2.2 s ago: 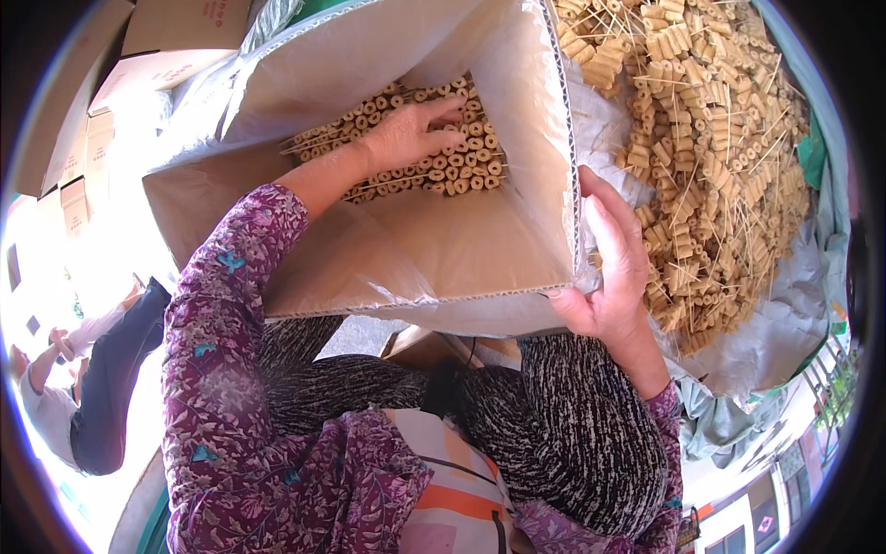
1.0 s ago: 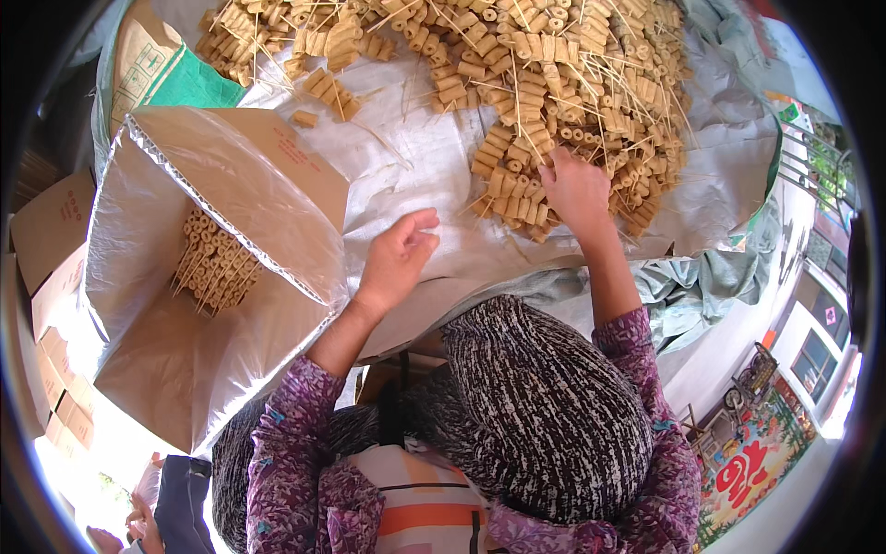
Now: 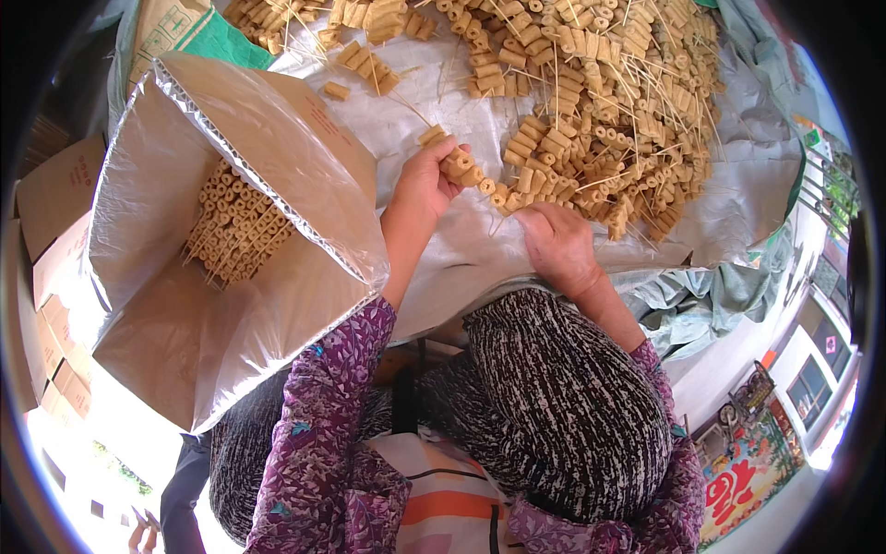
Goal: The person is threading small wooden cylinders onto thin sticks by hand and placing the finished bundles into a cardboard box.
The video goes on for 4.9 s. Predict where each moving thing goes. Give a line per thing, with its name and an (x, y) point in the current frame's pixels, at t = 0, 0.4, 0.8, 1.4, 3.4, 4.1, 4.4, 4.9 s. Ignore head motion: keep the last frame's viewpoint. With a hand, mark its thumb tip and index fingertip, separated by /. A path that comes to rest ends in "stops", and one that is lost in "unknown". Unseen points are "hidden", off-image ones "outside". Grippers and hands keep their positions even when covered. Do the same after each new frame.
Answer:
bundle of skewered tan cylinders: (450, 157) (460, 152) (435, 144) (432, 136) (426, 139) (431, 153) stops
left hand: (450, 138)/(454, 140) (448, 134)/(454, 126) (437, 129)/(435, 120) (435, 125)/(408, 93) (417, 120)/(429, 111) (414, 133)/(431, 125) (422, 136)/(436, 128) (417, 132)/(438, 122)
right hand: (530, 227)/(523, 219) (521, 186)/(519, 165) (504, 184)/(493, 169) (569, 112)/(562, 92) (444, 191)/(459, 162) (449, 197)/(451, 153) (455, 202)/(455, 161) (542, 195)/(540, 164)

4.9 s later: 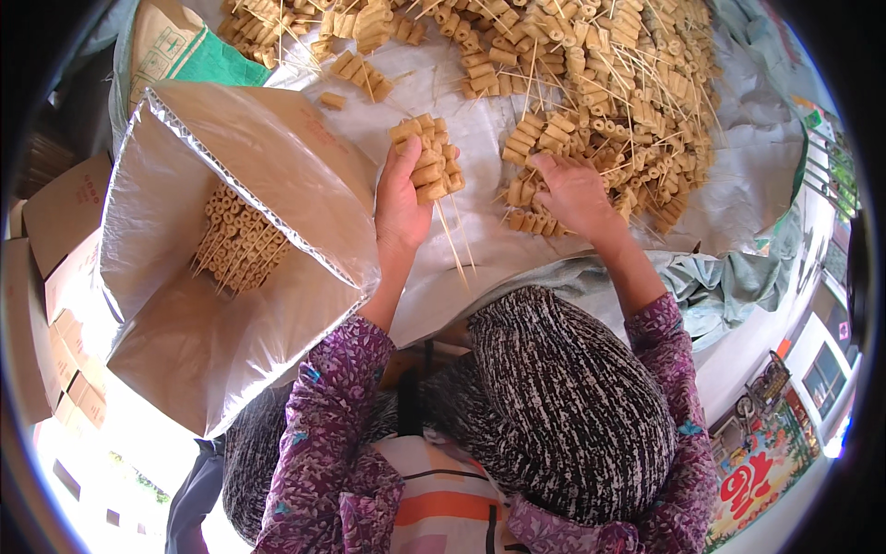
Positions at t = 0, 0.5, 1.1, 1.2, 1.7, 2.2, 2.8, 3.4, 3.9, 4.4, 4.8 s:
bundle of skewered tan cylinders: (429, 157) (425, 155) (433, 161) (432, 168) (426, 164) (428, 163) (424, 164) (440, 147) (439, 152) (435, 159) (513, 180)
left hand: (410, 135)/(431, 124) (403, 134)/(427, 121) (414, 139)/(438, 130) (415, 145)/(440, 140) (407, 143)/(438, 136) (400, 140)/(437, 133) (403, 143)/(430, 138) (420, 133)/(439, 124) (441, 152)/(413, 114) (416, 146)/(444, 132) (547, 229)/(482, 115)
right hand: (542, 191)/(539, 160) (519, 164)/(527, 151) (458, 163)/(458, 155) (467, 172)/(465, 163) (540, 185)/(536, 178) (508, 196)/(500, 186) (482, 165)/(497, 150) (469, 150)/(468, 144) (466, 164)/(457, 138) (466, 181)/(459, 152) (529, 161)/(508, 134)

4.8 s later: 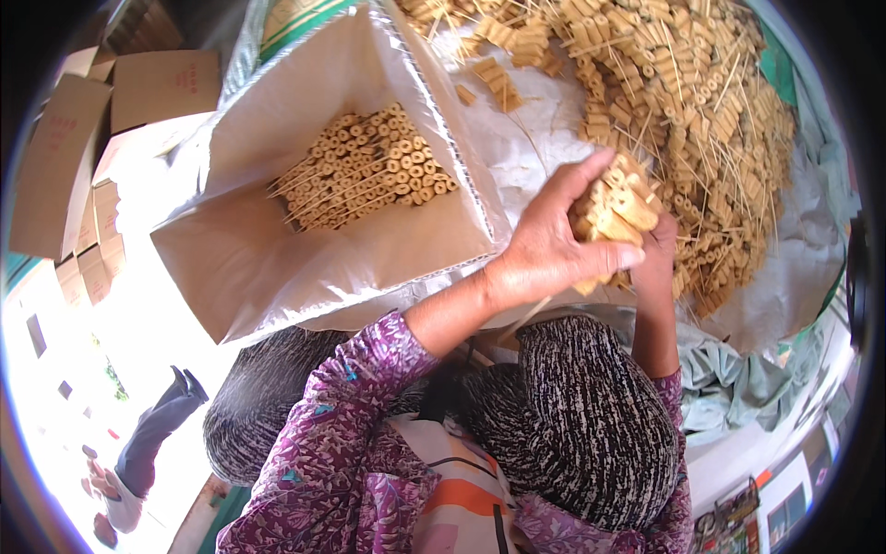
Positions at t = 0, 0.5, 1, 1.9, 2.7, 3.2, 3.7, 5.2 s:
bundle of skewered tan cylinders: (615, 215) (205, 148) (382, 118) (395, 107) (403, 103) stops
left hand: (642, 255)/(609, 154) (152, 220)/(228, 94) (395, 147)/(415, 94) (397, 125)/(429, 93) (396, 139)/(414, 90) (363, 133)/(361, 102) (377, 123)/(372, 112) (405, 189)/(412, 161)
right hand: (624, 207)/(615, 179) (508, 195)/(512, 113) (495, 232)/(458, 165) (505, 232)/(457, 190) (498, 226)/(456, 184) (503, 226)/(457, 179) (499, 234)/(458, 182) (506, 218)/(466, 181)

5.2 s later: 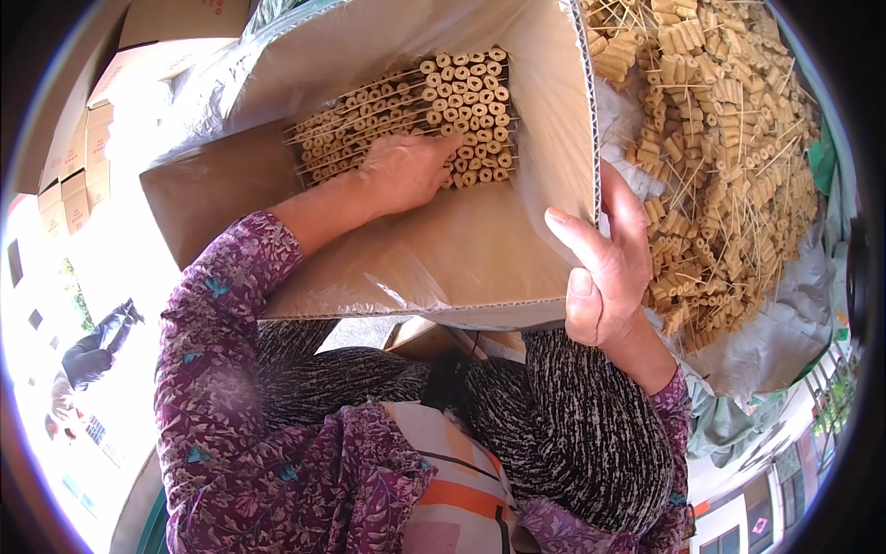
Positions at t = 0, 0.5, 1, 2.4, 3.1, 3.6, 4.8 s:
bundle of skewered tan cylinders: hidden hidden hidden hidden (570, 173) (597, 171) (594, 195)
left hand: (444, 175)/(456, 147) (442, 155)/(452, 122) (443, 143)/(454, 108) (600, 321)/(626, 288) (577, 182)/(576, 164) (573, 148)/(593, 153) (565, 150)/(594, 177)
right hand: (577, 251)/(556, 206) (573, 258)/(551, 208) (571, 259)/(550, 208) (575, 158)/(578, 155) (642, 221)/(639, 198) (595, 202)/(624, 170) (572, 265)/(577, 255)

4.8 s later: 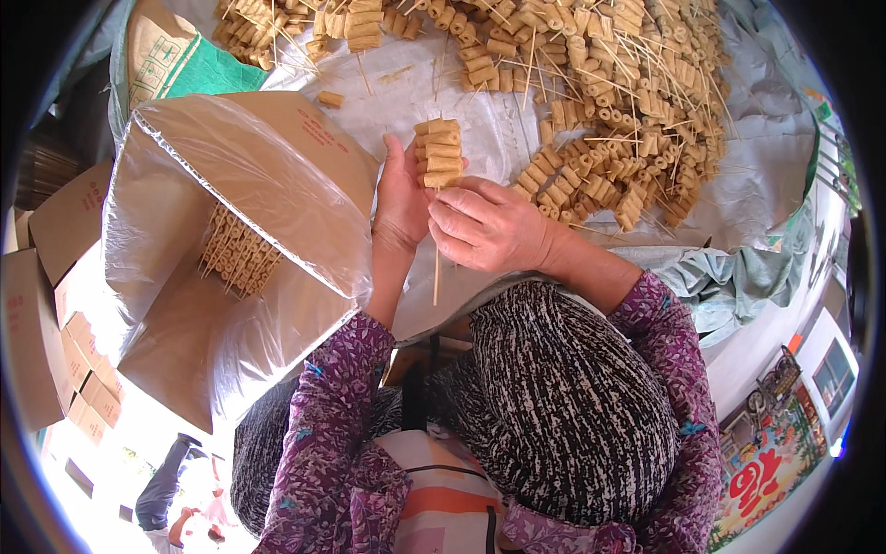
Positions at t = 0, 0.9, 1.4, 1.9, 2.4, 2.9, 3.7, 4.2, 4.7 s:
bundle of skewered tan cylinders: (439, 154) (425, 151) (425, 143) (427, 156) (430, 159) (429, 151) (443, 122) (436, 130) (57, 355)
left hand: (391, 133)/(443, 131) (420, 144)/(430, 131) (415, 145)/(419, 117) (412, 155)/(435, 134) (412, 154)/(436, 131) (410, 148)/(433, 124) (446, 139)/(456, 110) (442, 140)/(455, 92) (303, 416)/(264, 368)
right hand: (453, 236)/(448, 225) (536, 174)/(536, 166) (452, 140)/(457, 133) (456, 169)/(436, 147) (533, 218)/(535, 207) (496, 119)/(493, 113) (466, 121)/(478, 84) (454, 156)/(462, 78) (121, 423)/(108, 188)

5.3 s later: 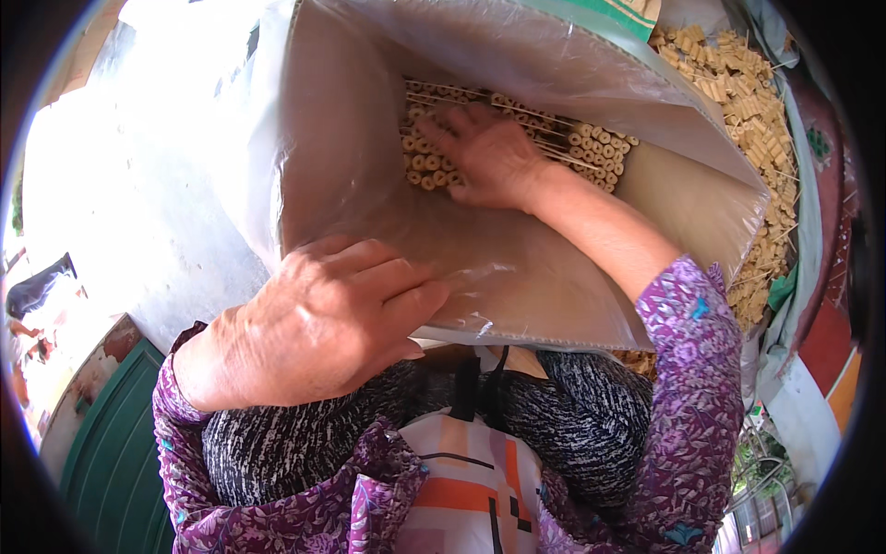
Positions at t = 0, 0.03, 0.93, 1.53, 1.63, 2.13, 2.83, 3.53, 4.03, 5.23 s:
bundle of skewered tan cylinders: (435, 150) (433, 154) (426, 163) (425, 158) (424, 158) (410, 107) stops
bundle of skewered tan cylinders: hidden hidden hidden hidden hidden hidden (647, 262) (635, 234) (632, 223) (628, 213)
left hand: (403, 360)/(442, 288) (400, 361)/(438, 290) (405, 353)/(450, 273) (403, 351)/(451, 274) (404, 346)/(451, 271) (408, 230)/(473, 152) (635, 276)/(639, 244) (646, 217)/(642, 219) (640, 194)/(640, 210) (633, 187)/(638, 204)
right hand: (461, 179)/(428, 116) (455, 182)/(422, 122) (438, 167)/(414, 128) (441, 130)/(422, 113) (451, 130)/(426, 118) (763, 262)/(760, 250) (646, 273)/(661, 259) (682, 299)/(683, 304) (611, 292)/(605, 296) (662, 279)/(654, 277)

